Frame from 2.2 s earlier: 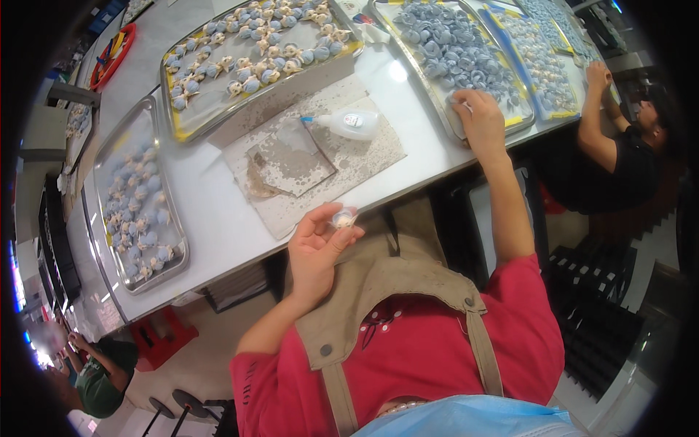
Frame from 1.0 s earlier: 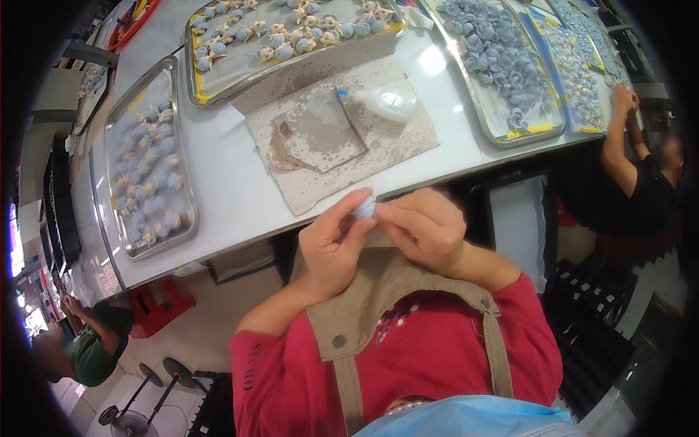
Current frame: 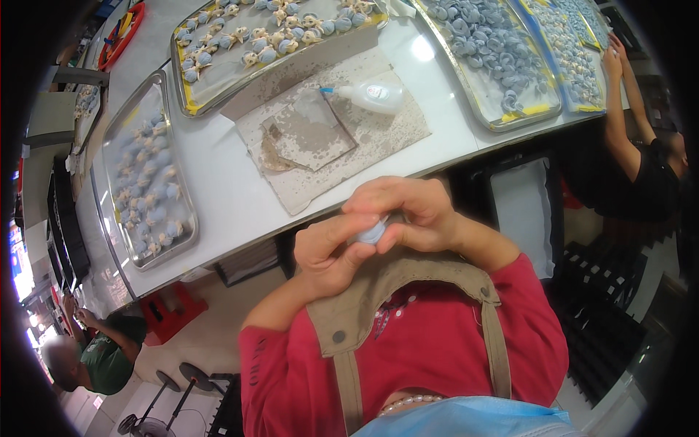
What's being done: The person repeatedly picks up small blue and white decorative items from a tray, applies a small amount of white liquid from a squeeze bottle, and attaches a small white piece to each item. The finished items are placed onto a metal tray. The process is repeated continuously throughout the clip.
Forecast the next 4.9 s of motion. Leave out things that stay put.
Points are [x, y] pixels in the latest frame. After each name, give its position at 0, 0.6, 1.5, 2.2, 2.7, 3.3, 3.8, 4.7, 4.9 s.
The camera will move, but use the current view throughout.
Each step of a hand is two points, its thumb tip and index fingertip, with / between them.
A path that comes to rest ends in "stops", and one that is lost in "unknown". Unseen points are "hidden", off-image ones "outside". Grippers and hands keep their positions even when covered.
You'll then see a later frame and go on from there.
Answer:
white squeeze bottle with blue nozzle: [374, 96] [374, 96] [374, 96] [406, 123] [427, 197] [425, 192] [423, 185] [385, 122] [385, 122]
small blue and cream figurine: hidden hidden [262, 47] [345, 191] [346, 198] [346, 199] [346, 196] [362, 178] [358, 183]
small pale blue cap piece: [372, 233] [361, 224] hidden hidden hidden hidden hidden hidden hidden
left hand: [373, 248]/[371, 217] [360, 238]/[362, 206] [254, 56]/[251, 40] [348, 200]/[341, 175] [359, 211]/[345, 183] [357, 212]/[344, 184] [352, 208]/[341, 182] [361, 191]/[357, 164] [361, 193]/[357, 167]
right hand: [382, 252]/[362, 207] [370, 245]/[355, 202] [401, 130]/[397, 122] [404, 133]/[411, 118] [413, 206]/[435, 181] [411, 200]/[433, 177] [410, 193]/[430, 170] [480, 64]/[491, 61] [475, 58]/[485, 58]

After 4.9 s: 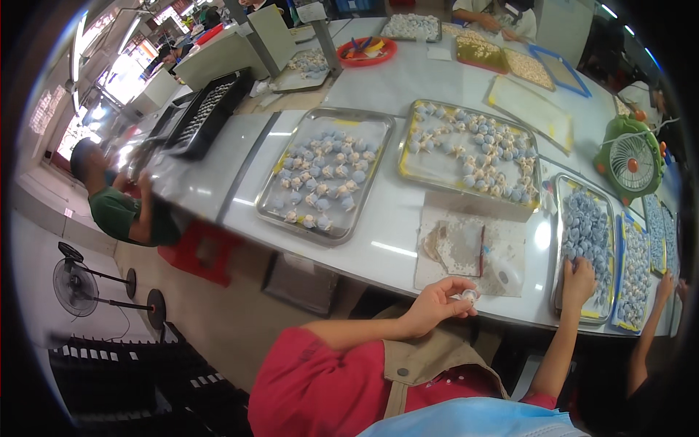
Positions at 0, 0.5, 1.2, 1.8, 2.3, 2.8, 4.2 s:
small blue and cream figurine: [469, 297] [470, 299] [466, 301] [465, 307] [463, 307] [466, 317] [392, 229]
small pale blue cap piece: hidden [571, 266] [473, 301] [466, 307] [464, 308] [465, 318] [392, 229]
left hand: [468, 304]/[474, 288] [473, 304]/[478, 289] [465, 314]/[474, 291] [462, 319]/[470, 295] [459, 316]/[468, 298] [460, 327]/[470, 306] [394, 239]/[395, 223]
right hand: [571, 262]/[578, 264] [571, 274]/[579, 263] [476, 317]/[481, 300] [474, 322]/[481, 311] [473, 319]/[478, 311] [463, 329]/[467, 296] [498, 290]/[508, 274]

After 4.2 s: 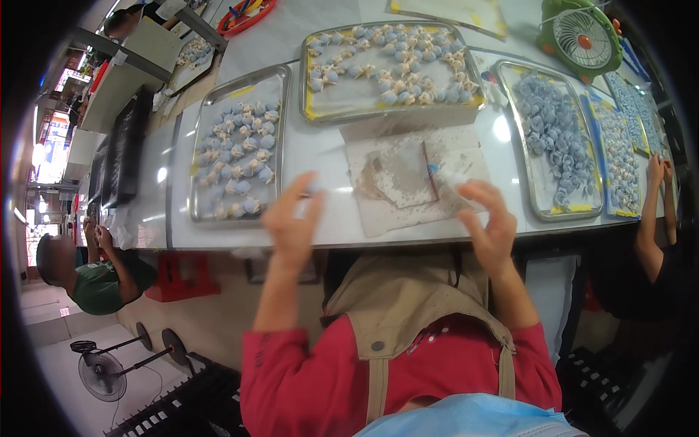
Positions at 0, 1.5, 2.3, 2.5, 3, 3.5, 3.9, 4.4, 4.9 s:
white squeeze bottle with blue nozzle: [463, 186] [466, 191] [481, 255] [479, 255] [484, 251] [486, 240] [462, 184] stops
left hand: [318, 197]/[311, 180] [416, 237]/[418, 220] [423, 258]/[422, 229] [424, 258]/[423, 229] [425, 256]/[421, 230] [417, 251]/[413, 226] [412, 250]/[406, 224] [419, 254]/[415, 229] [431, 255]/[431, 228]
right hand: [460, 212]/[465, 191] [464, 202]/[476, 188] [468, 260]/[491, 245] [465, 259]/[488, 245] [470, 256]/[493, 244] [476, 240]/[493, 229] [483, 174]/[487, 170] [532, 153]/[542, 143] [505, 209]/[505, 188]

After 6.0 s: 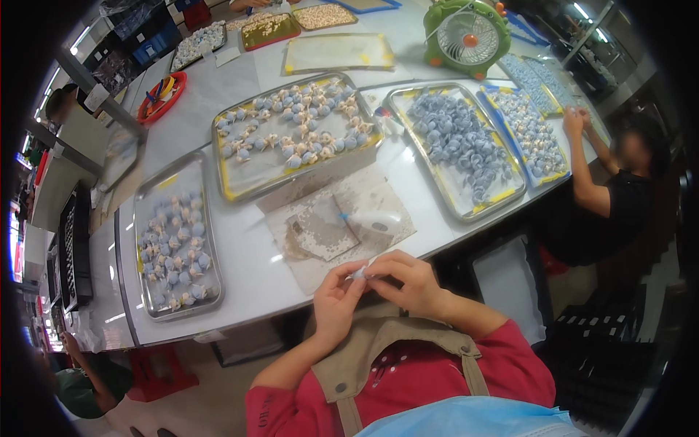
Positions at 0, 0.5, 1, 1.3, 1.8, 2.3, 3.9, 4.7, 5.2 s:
small blue and cream figurine: [359, 274] [361, 288] [360, 290] [356, 285] [355, 285] [359, 287] [380, 302] [366, 297] [351, 273]
small pale blue cap piece: [364, 272] [362, 288] [361, 290] [357, 284] [356, 284] [360, 288] [380, 302] [366, 297] [351, 273]
left hand: [362, 280]/[360, 262] [366, 298]/[359, 271] [362, 298]/[358, 273] [362, 295]/[357, 269] [363, 294]/[356, 268] [360, 296]/[359, 272] [382, 316]/[390, 296] [364, 307]/[373, 286] [348, 284]/[346, 262]
right hand: [374, 284]/[371, 270] [378, 293]/[378, 282] [378, 294]/[376, 285] [375, 290]/[375, 283] [374, 291]/[372, 281] [369, 291]/[363, 256] [384, 310]/[372, 286] [369, 301]/[359, 284] [374, 265]/[366, 250]

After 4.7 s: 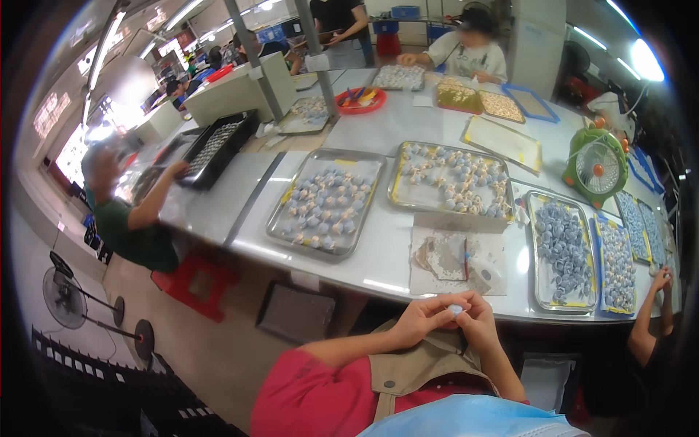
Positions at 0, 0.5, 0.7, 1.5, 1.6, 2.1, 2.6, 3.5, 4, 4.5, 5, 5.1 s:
white squeeze bottle with blue nozzle: [484, 270] [484, 270] [484, 270] [484, 270] [484, 270] [487, 262] [487, 265] [486, 267] [498, 285] [497, 304] [492, 300] [492, 300]
small blue and cream figurine: [455, 310] [453, 292] [354, 208] hidden hidden hidden hidden hidden hidden hidden hidden hidden
small blue and cream figurine: hidden hidden hidden [422, 180] [429, 192] [421, 250] [433, 265] [444, 282] [449, 301] stops
small pale blue cap piece: [455, 310] [453, 292] [354, 208] hidden hidden hidden hidden hidden hidden hidden hidden hidden
left hand: [452, 314]/[466, 304] [446, 299]/[454, 283] [359, 215]/[356, 202] [423, 185]/[425, 180] [427, 198]/[430, 192] [419, 254]/[424, 245] [429, 269]/[434, 260] [442, 285]/[447, 278] [447, 307]/[452, 293] [445, 314]/[449, 297] stops
right hand: [455, 315]/[455, 301] [470, 296]/[470, 284] [508, 284]/[507, 277] [503, 280]/[510, 267] [503, 279]/[510, 266] [495, 273]/[501, 261] [487, 279]/[497, 264] [483, 280]/[493, 266] [493, 298]/[503, 288] [485, 318]/[504, 307] [478, 315]/[498, 303] [478, 315]/[497, 303]

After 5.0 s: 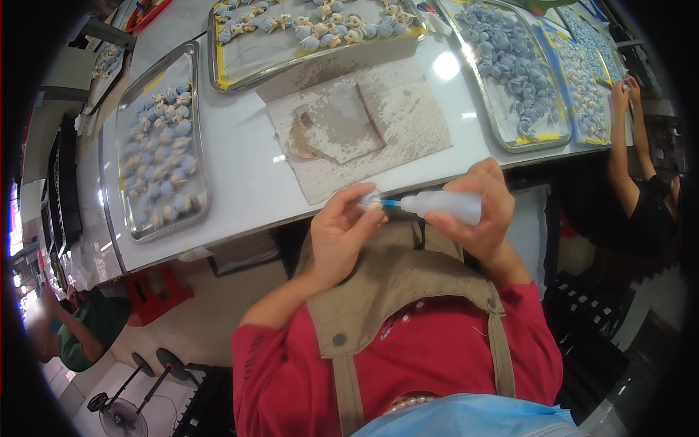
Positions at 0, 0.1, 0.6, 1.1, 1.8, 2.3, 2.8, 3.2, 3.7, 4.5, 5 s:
white squeeze bottle with blue nozzle: [446, 205] [445, 204] [448, 202] [454, 196] [450, 151] [409, 109] stops
small blue and cream figurine: [370, 200] [371, 200] [371, 198] [369, 195] [368, 193] [365, 192] [380, 185] [389, 176] [385, 185] [389, 199] [395, 209]
small pale blue cap piece: hidden hidden hidden hidden hidden hidden [511, 91] [404, 177] [389, 184] [391, 199] [395, 211]
left hand: [378, 215]/[371, 185] [378, 214]/[370, 185] [378, 212]/[370, 183] [373, 205]/[367, 181] [366, 202]/[362, 178] [367, 200]/[363, 177] [381, 197]/[377, 171] [399, 190]/[392, 157] [390, 201]/[385, 166] [391, 209]/[390, 181] [391, 221]/[393, 196]
right hand: [426, 213]/[453, 189] [425, 212]/[452, 189] [429, 207]/[454, 187] [436, 199]/[460, 183] [437, 151]/[449, 144] [486, 81]/[488, 78] [503, 84]/[507, 85] [421, 174]/[432, 175] [406, 197]/[409, 183] [407, 206]/[407, 186] [399, 218]/[393, 187]

